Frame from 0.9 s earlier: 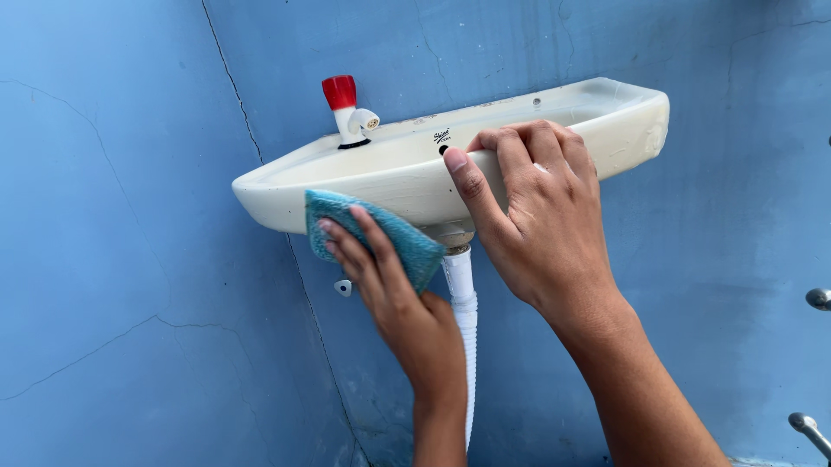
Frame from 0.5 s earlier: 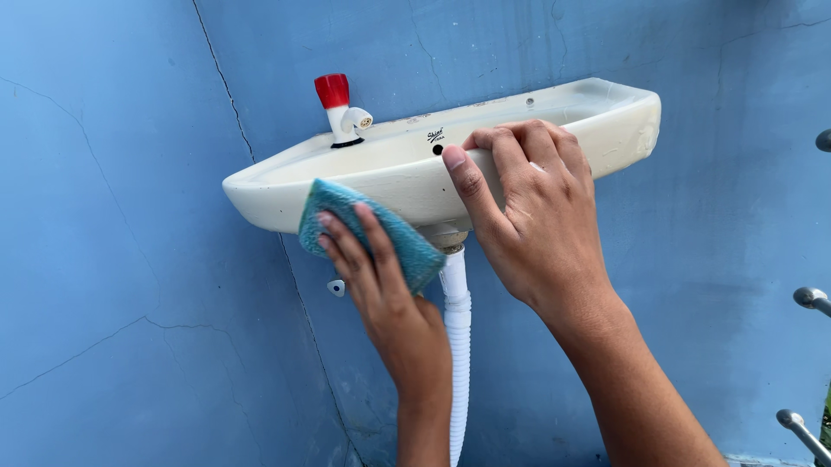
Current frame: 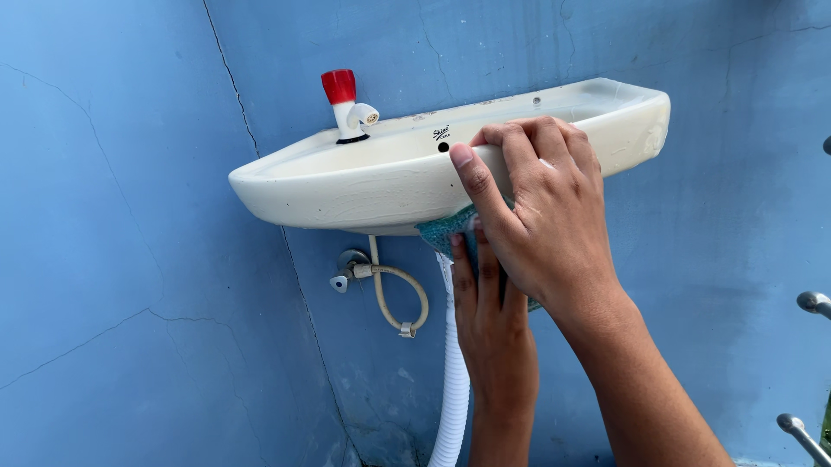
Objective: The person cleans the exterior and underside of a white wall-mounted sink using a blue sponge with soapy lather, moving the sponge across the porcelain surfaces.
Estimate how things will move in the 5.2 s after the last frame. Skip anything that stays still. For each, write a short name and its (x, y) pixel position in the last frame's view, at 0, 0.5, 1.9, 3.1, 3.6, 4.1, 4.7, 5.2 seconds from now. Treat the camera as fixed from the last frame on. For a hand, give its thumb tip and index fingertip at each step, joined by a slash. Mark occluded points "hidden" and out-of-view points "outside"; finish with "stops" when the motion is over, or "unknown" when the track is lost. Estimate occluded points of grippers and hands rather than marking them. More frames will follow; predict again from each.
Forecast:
blue sponge: (470, 240) (422, 245) (457, 226) (372, 242) (342, 245) (365, 245) (361, 245) (456, 242)
left hand: (527, 278)/(517, 231) (483, 265)/(392, 228) (537, 266)/(440, 224) (431, 274)/(332, 224) (389, 270)/(323, 226) (418, 269)/(345, 227) (410, 269)/(346, 229) (510, 269)/(411, 220)

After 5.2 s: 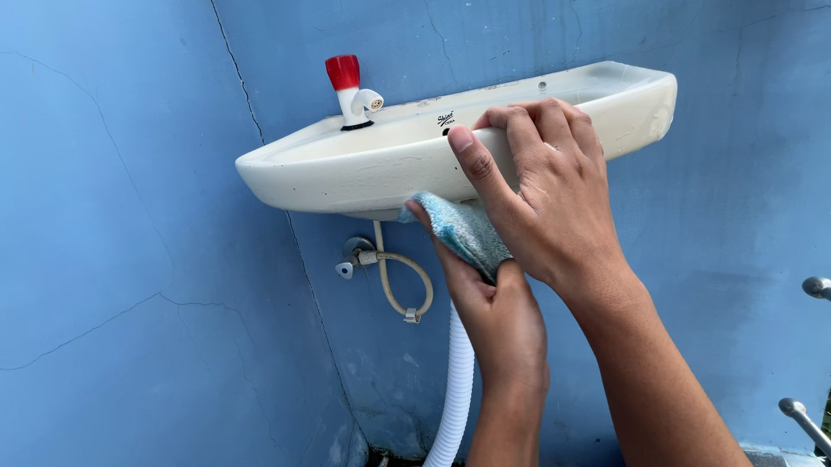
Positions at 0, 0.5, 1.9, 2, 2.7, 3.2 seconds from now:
blue sponge: (458, 231) (445, 227) (396, 224) (372, 223) (385, 200) (433, 168)
left hand: (514, 258)/(413, 209) (495, 277)/(399, 205) (442, 272)/(366, 204) (424, 264)/(350, 202) (427, 256)/(365, 166) (490, 246)/(339, 174)
right hand: (457, 145)/(486, 133) (458, 150)/(484, 135) (449, 164)/(489, 132) (438, 176)/(495, 130) (433, 177)/(496, 127) (409, 228)/(396, 152)

